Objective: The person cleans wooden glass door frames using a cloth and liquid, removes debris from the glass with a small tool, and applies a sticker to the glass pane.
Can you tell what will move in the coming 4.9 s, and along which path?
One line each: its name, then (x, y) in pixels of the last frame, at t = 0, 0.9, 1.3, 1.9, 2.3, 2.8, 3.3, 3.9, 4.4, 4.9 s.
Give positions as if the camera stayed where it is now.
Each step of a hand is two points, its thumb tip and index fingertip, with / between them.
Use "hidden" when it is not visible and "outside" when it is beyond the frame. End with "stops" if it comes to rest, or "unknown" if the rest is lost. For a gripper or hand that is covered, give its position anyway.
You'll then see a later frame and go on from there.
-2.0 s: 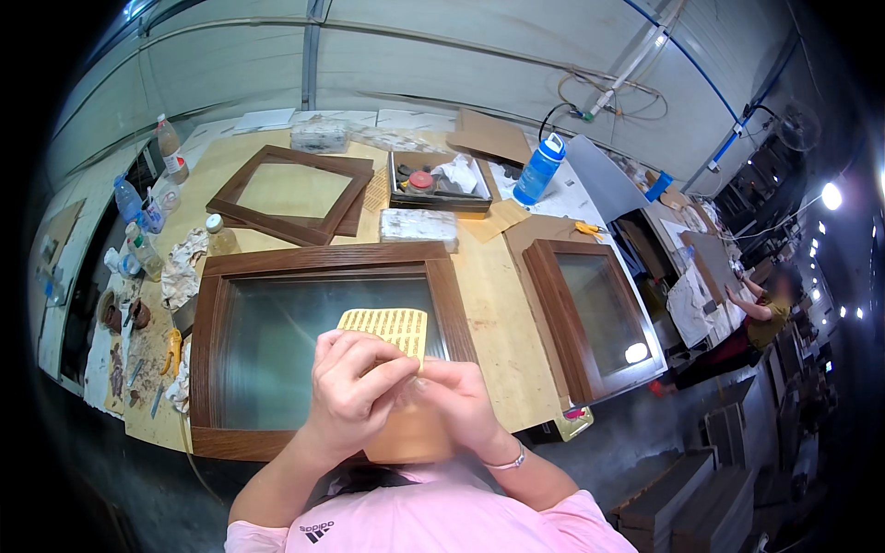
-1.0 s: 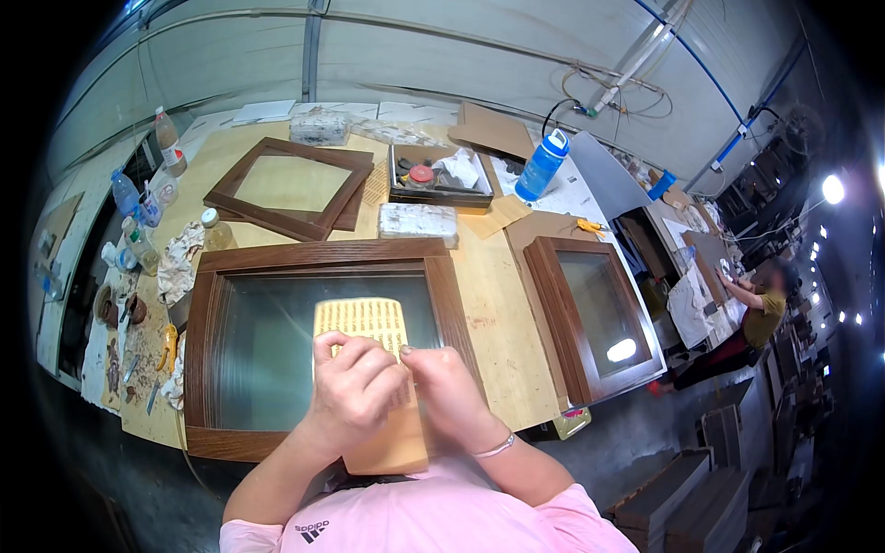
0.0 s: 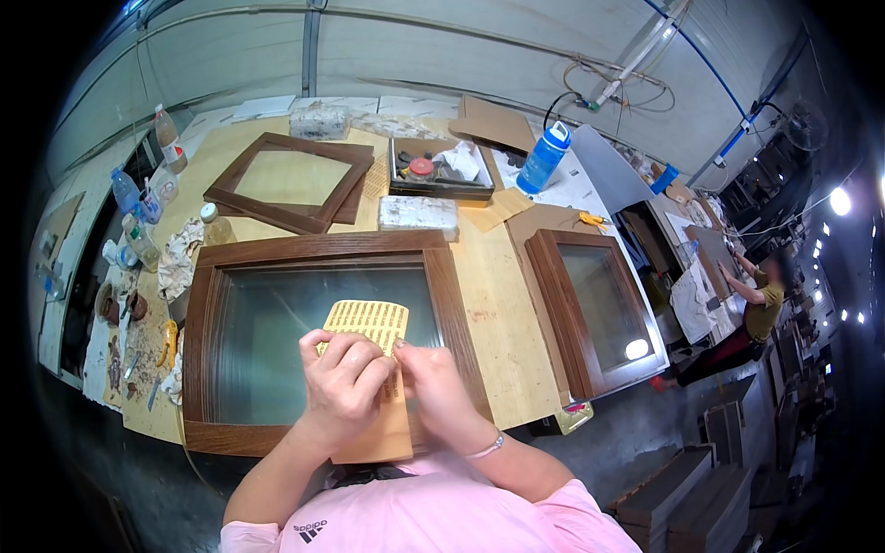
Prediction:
yellow printed sticker sheet: (378, 382) (374, 380) (373, 383) (372, 380) (370, 379) (421, 363) (429, 364) (445, 361) (547, 270) (479, 266)
small clear sticker: hidden hidden hidden hidden (313, 372) (208, 311) (224, 284) (225, 283) hidden hidden
left hand: (380, 372)/(389, 366) (376, 375)/(385, 367) (378, 373)/(385, 364) (371, 377)/(375, 374) (308, 371)/(302, 375) (202, 314)/(195, 307) (221, 289)/(213, 279) (219, 290)/(215, 275) (206, 312)/(212, 288) (218, 331)/(224, 302)
right hand: (398, 343)/(382, 360) (396, 342)/(379, 360) (392, 345)/(378, 364) (394, 343)/(376, 358) (414, 340)/(394, 343) (508, 348)/(480, 346) (515, 349)/(489, 342) (533, 344)/(511, 337) (581, 272)/(566, 274) (531, 238)/(529, 243)

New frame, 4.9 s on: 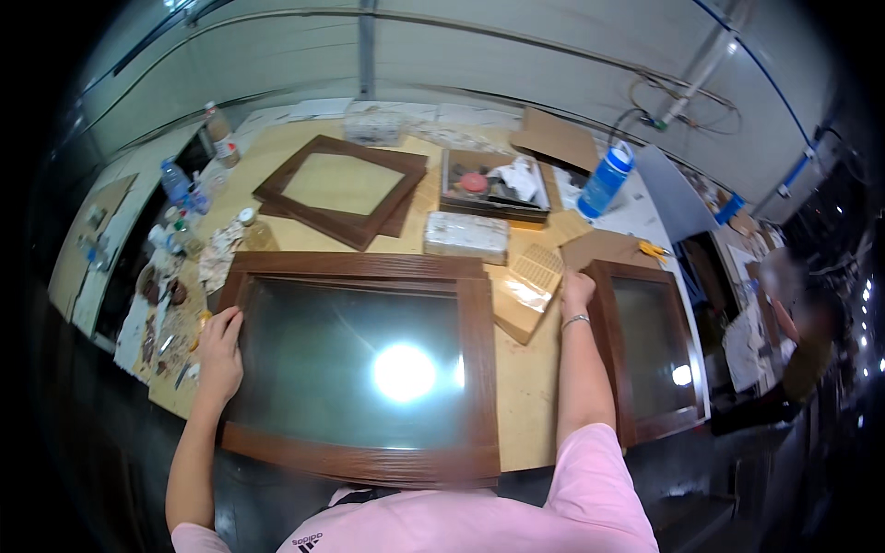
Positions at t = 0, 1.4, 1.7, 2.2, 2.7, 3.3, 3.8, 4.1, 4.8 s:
wooden door frame with glass pane: (353, 362) (380, 367) (384, 365) (384, 376) (371, 378) stops
stained white cloth: (192, 369) (192, 369) (177, 374) (276, 360) (285, 381) (273, 382) (273, 380) (266, 370) (369, 332)
left hand: (244, 333)/(252, 307) (189, 372)/(185, 365) (175, 362)/(179, 357) (314, 396)/(319, 396) (340, 406)/(328, 396) (327, 415)/(315, 370) (326, 413)/(320, 373) (298, 373)/(295, 347) (415, 353)/(426, 344)
right hand: (587, 265)/(585, 270) (514, 365)/(521, 337) (515, 363)/(521, 335) (505, 363)/(518, 337) (504, 366)/(518, 338) (504, 366)/(515, 337) (505, 366)/(519, 336) (504, 366)/(516, 336) (511, 360)/(521, 334)

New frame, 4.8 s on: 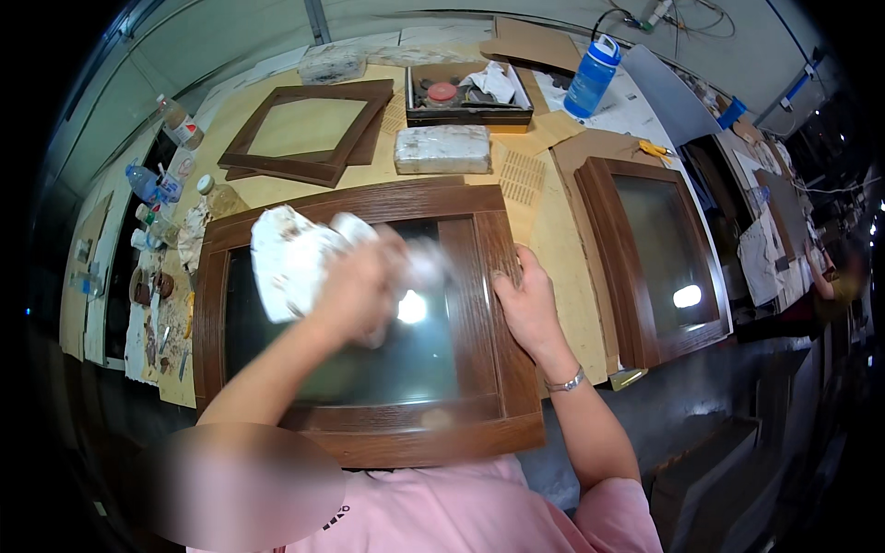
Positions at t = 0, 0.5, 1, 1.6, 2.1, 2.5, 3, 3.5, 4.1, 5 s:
wooden door frame with glass pane: (362, 318) (353, 324) (349, 318) (294, 251) (322, 227) (297, 241) (313, 247) (480, 287) (670, 264) (655, 258)
stained white cloth: (318, 263) (374, 243) (300, 269) (121, 267) (126, 210) (332, 390) (297, 431) (339, 406) (573, 293) (608, 323)
left hand: (388, 281)/(398, 268) (455, 268)/(456, 246) (349, 323)/(360, 286) (139, 288)/(137, 271) (113, 176)/(121, 148) (362, 423)/(371, 423) (287, 414)/(306, 404) (313, 364)/(353, 379) (580, 257)/(581, 263) (624, 299)/(616, 302)
right hand: (499, 273)/(508, 243) (496, 270)/(504, 240) (489, 269)/(488, 262) (539, 152)/(526, 179) (552, 148)/(569, 204) (542, 143)/(557, 197) (504, 136)/(503, 174) (596, 332)/(606, 327) (690, 337)/(692, 337) (722, 304)/(728, 311)

